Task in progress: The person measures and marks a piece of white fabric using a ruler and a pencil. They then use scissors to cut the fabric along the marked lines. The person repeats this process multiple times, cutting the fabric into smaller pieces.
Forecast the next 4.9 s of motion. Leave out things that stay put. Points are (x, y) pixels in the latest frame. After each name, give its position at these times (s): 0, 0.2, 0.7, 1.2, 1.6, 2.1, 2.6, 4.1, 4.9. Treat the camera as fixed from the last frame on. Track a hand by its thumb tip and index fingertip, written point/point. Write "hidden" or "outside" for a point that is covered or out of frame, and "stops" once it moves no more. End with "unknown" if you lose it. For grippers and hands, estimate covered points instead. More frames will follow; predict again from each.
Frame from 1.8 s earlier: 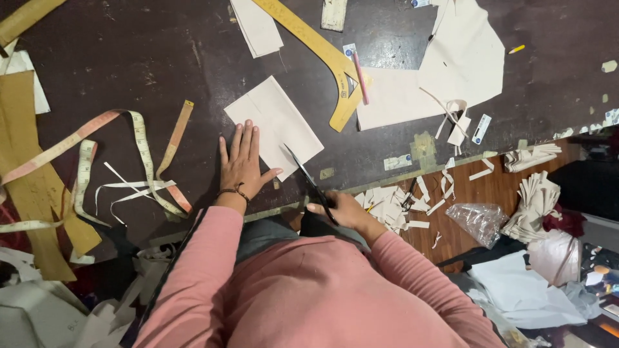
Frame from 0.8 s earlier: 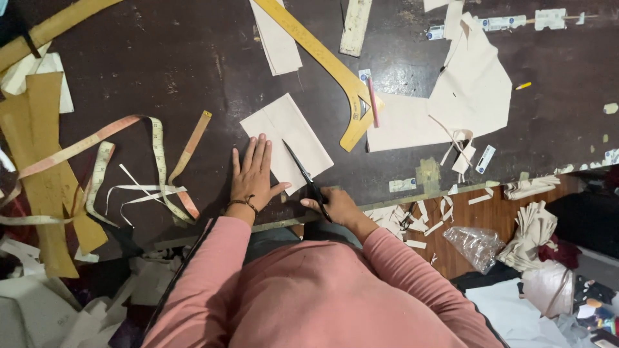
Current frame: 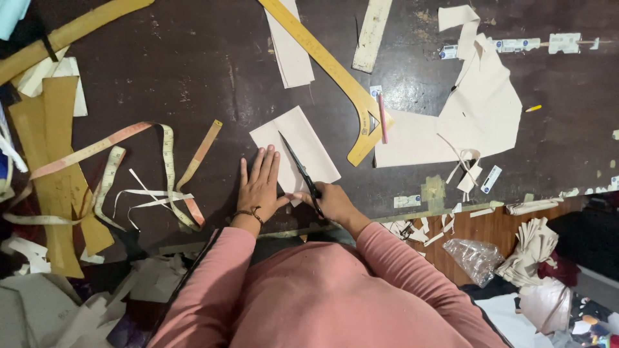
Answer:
black-handled scissors: (303, 171) (300, 166) (295, 157) (373, 189) (376, 216) (375, 209) (370, 202) (354, 169) (354, 159)
folded white fabric rectangle: (296, 153) (296, 153) (296, 153) (311, 144) (314, 160) stops
left hand: (296, 195)/(279, 152) (295, 197)/(278, 154) (290, 196)/(278, 152) (320, 166)/(309, 130) (326, 183)/(318, 143) (327, 182)/(319, 143) (327, 182)/(320, 142) (324, 183)/(308, 136) (322, 182)/(306, 135)
right hand: (297, 195)/(314, 203) (290, 190)/(310, 198) (297, 183)/(307, 186) (361, 218)/(376, 227) (361, 248)/(374, 244) (351, 237)/(366, 239) (345, 227)/(361, 231) (346, 206)/(347, 197) (349, 203)/(354, 193)

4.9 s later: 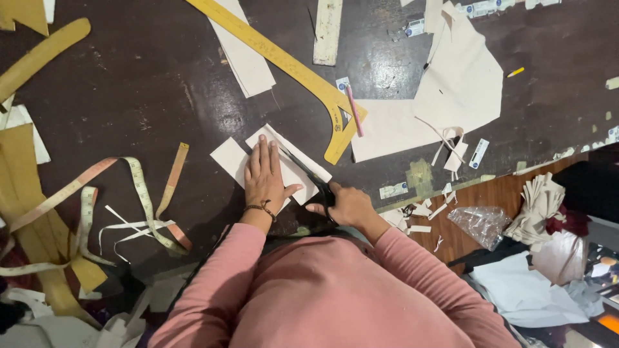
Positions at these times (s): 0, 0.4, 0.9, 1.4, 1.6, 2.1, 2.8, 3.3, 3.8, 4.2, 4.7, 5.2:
black-handled scissors: (310, 175) (300, 163) (297, 156) (325, 156) (307, 151) (292, 155) (292, 155) (292, 155) (292, 155) (292, 155) (292, 155) (309, 149)
yellow L-shaped ruler: (295, 70) (295, 70) (295, 70) (295, 70) (295, 70) (295, 70) (295, 70) (295, 70) (295, 70) (295, 70) (278, 64) (262, 33)
pink pencil: (354, 111) (354, 111) (354, 111) (354, 111) (354, 111) (354, 111) (354, 111) (354, 111) (354, 111) (354, 111) (348, 102) (309, 53)
folded white fabric rectangle: (287, 167) (286, 167) (285, 165) (288, 167) (295, 176) (260, 179) (260, 176) (243, 168) (216, 163) (196, 107) (161, 52) (161, 52)
small white fabric rectangle: (236, 164) (236, 164) (236, 164) (236, 164) (236, 164) (238, 186) (238, 179) (210, 164) (145, 155) (158, 89) hidden hidden
narrow white fabric strip: hidden hidden (300, 141) (300, 141) (300, 141) (300, 141) (300, 141) (300, 141) (300, 141) (300, 141) (300, 141) (273, 130)
stack of white fabric rectangles: (243, 49) (243, 49) (243, 49) (243, 49) (243, 49) (243, 49) (243, 49) (240, 42) (211, 154) (197, 104) (161, 52) (161, 52)
left hand: (299, 188)/(274, 144) (293, 191)/(273, 144) (298, 186)/(274, 143) (262, 146)/(256, 138) (271, 158)/(274, 153) (231, 166)/(224, 156) (226, 161)/(217, 149) (203, 161)/(186, 152) (176, 149)/(183, 155) (165, 104)/(158, 106) (284, 155)/(298, 153) (309, 174)/(308, 159)
right hand: (326, 208)/(331, 195) (315, 190)/(317, 180) (313, 184)/(316, 175) (330, 197)/(343, 173) (306, 179)/(309, 147) (270, 197)/(273, 193) (269, 186)/(274, 181) (247, 94)/(245, 87) (186, 145)/(190, 141) (260, 125)/(246, 111) (351, 110)/(354, 107) (329, 59)/(327, 55)

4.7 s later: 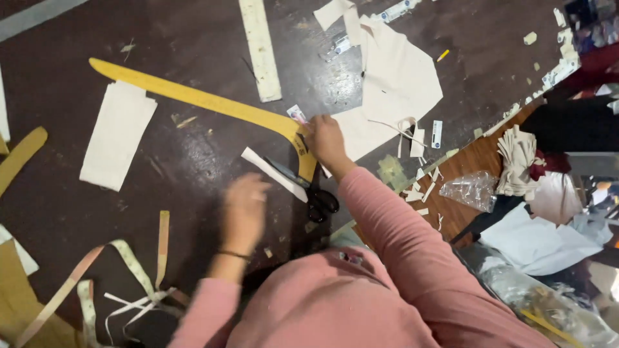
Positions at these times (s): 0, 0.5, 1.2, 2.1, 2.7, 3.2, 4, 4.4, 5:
black-handled scissors: (303, 184) (273, 185) (233, 193) (215, 206) (203, 213) stops
yellow L-shaped ruler: (232, 108) (209, 86) (218, 68) stops
pink pencil: (304, 125) (254, 94) (271, 25) (271, 25) (271, 25) (271, 25) (271, 25) (254, 26) (352, 194)
measuring tape: (106, 244) (106, 244) (106, 244) (106, 244) (106, 244) (110, 242) (107, 245) (111, 247) (115, 256)
large irregular white fabric: (387, 101) (387, 101) (385, 102) (352, 134) (340, 142) (335, 142) (359, 111) (349, 136) (349, 136)
narrow white fabric strip: (274, 174) (243, 171) (189, 200) stops
tangle of white fabric scraps: (414, 138) (414, 138) (467, 95) (491, 87) stops
left hand: (256, 194)/(268, 188) (287, 202)/(283, 188) (347, 171)/(340, 157) (247, 218)/(228, 218) (220, 228)/(202, 225) (171, 234)/(157, 233) (236, 258)/(228, 252) (282, 247)/(278, 237) (302, 235)/(302, 232)
right hand: (308, 132)/(311, 128) (273, 94)/(271, 91) (467, 107)/(466, 99) (369, 166)/(361, 158) (266, 203)/(264, 201) (254, 223)/(252, 219) (330, 127)/(328, 123) (272, 32)/(257, 20) (340, 206)/(340, 204)

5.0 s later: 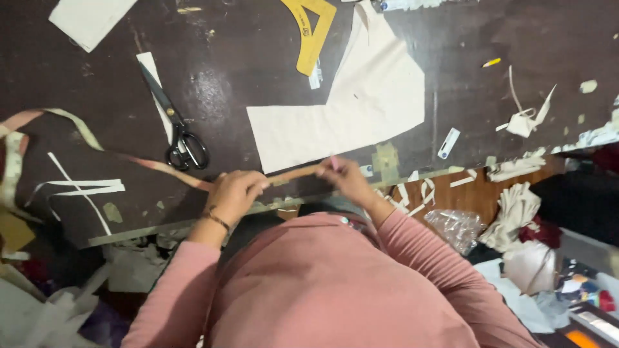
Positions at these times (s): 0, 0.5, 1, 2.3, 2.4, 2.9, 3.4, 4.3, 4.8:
pink pencil: (335, 163) (339, 144) (349, 142) (357, 138) (358, 139) (362, 137) (385, 167) (362, 172) (353, 160)
measuring tape: (48, 111) (45, 114) (42, 121) (45, 122) (45, 123) (55, 118) (70, 118) (90, 119) (85, 118)
left hand: (264, 182)/(266, 180) (252, 168)/(247, 172) (254, 171)/(248, 175) (259, 171)/(255, 156) (269, 173)/(274, 165) (307, 170)/(316, 157) (316, 166)/(335, 147) (318, 169)/(348, 147) (319, 168)/(345, 148)
right hand: (317, 170)/(318, 169) (331, 148)/(335, 149) (343, 147)/(348, 149) (342, 149)/(353, 146) (341, 149)/(355, 145) (344, 147)/(360, 143) (391, 171)/(386, 150) (355, 165)/(357, 160) (353, 153)/(351, 149)

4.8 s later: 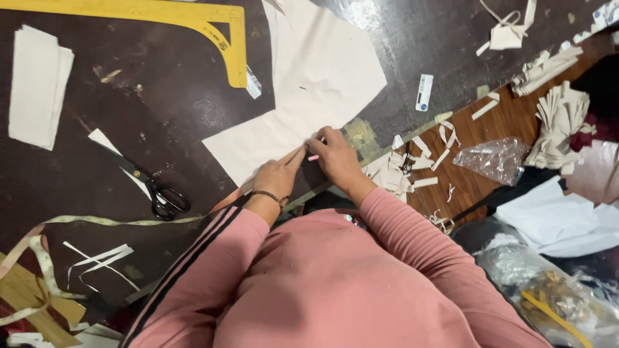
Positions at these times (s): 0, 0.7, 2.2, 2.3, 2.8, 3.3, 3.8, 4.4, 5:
yellow L-shaped ruler: (150, 10) (150, 10) (150, 10) (150, 10) (150, 10) (150, 10) (150, 10) (121, 10) (262, 96)
pink pencil: (315, 156) (310, 136) (289, 101) (291, 97) (295, 97) (304, 128) (303, 128) (210, 0) (334, 174)
measuring tape: (50, 221) (43, 222) (43, 233) (44, 232) (47, 227) (49, 228) (47, 230) (58, 229) (58, 229)
left hand: (285, 176)/(304, 146) (266, 172)/(260, 173) (209, 159)/(207, 162) (208, 160)/(203, 163) (274, 133)/(278, 114) (276, 134)/(283, 113) (273, 134)/(280, 116) (228, 188)/(232, 167) (252, 179)/(260, 162)
right hand: (312, 148)/(309, 145) (301, 151)/(302, 142) (290, 112)/(290, 106) (288, 111)/(291, 104) (289, 102)/(294, 96) (294, 124)/(294, 118) (295, 115)/(294, 114) (222, 29)/(219, 16) (325, 179)/(331, 163)

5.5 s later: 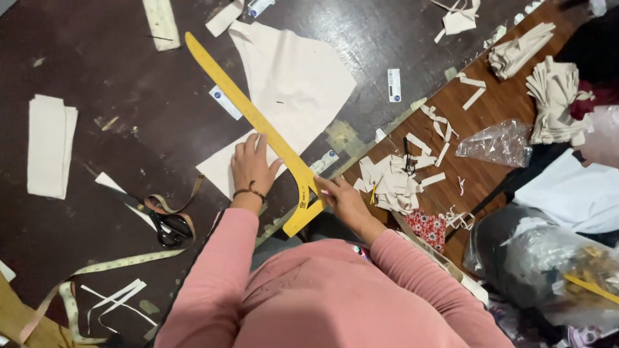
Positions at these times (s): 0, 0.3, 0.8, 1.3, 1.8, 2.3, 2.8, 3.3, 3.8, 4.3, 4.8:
yellow L-shaped ruler: (261, 125) (265, 122) (265, 123) (265, 123) (264, 122) (261, 119) (257, 117) (256, 116) (254, 115) (289, 59) (270, 32)
pink pencil: (326, 193) hidden hidden hidden hidden (329, 156) (292, 142) (277, 129) (344, 172) (401, 57) (335, 15)
left hand: (281, 159)/(264, 136) (287, 157)/(267, 135) (289, 158)/(267, 137) (289, 158)/(266, 137) (290, 158)/(267, 137) (289, 158)/(267, 136) (287, 158)/(266, 136) (282, 160)/(266, 136) (287, 156)/(266, 134) (272, 171)/(264, 156) (162, 210)/(144, 222)
right hand: (321, 196)/(314, 181) (324, 194)/(318, 180) (324, 194)/(319, 180) (324, 193)/(319, 179) (325, 193)/(321, 178) (318, 164)/(318, 158) (302, 152)/(294, 144) (288, 141)/(280, 131) (337, 195)/(338, 189) (387, 78)/(390, 73) (344, 47)/(341, 26)

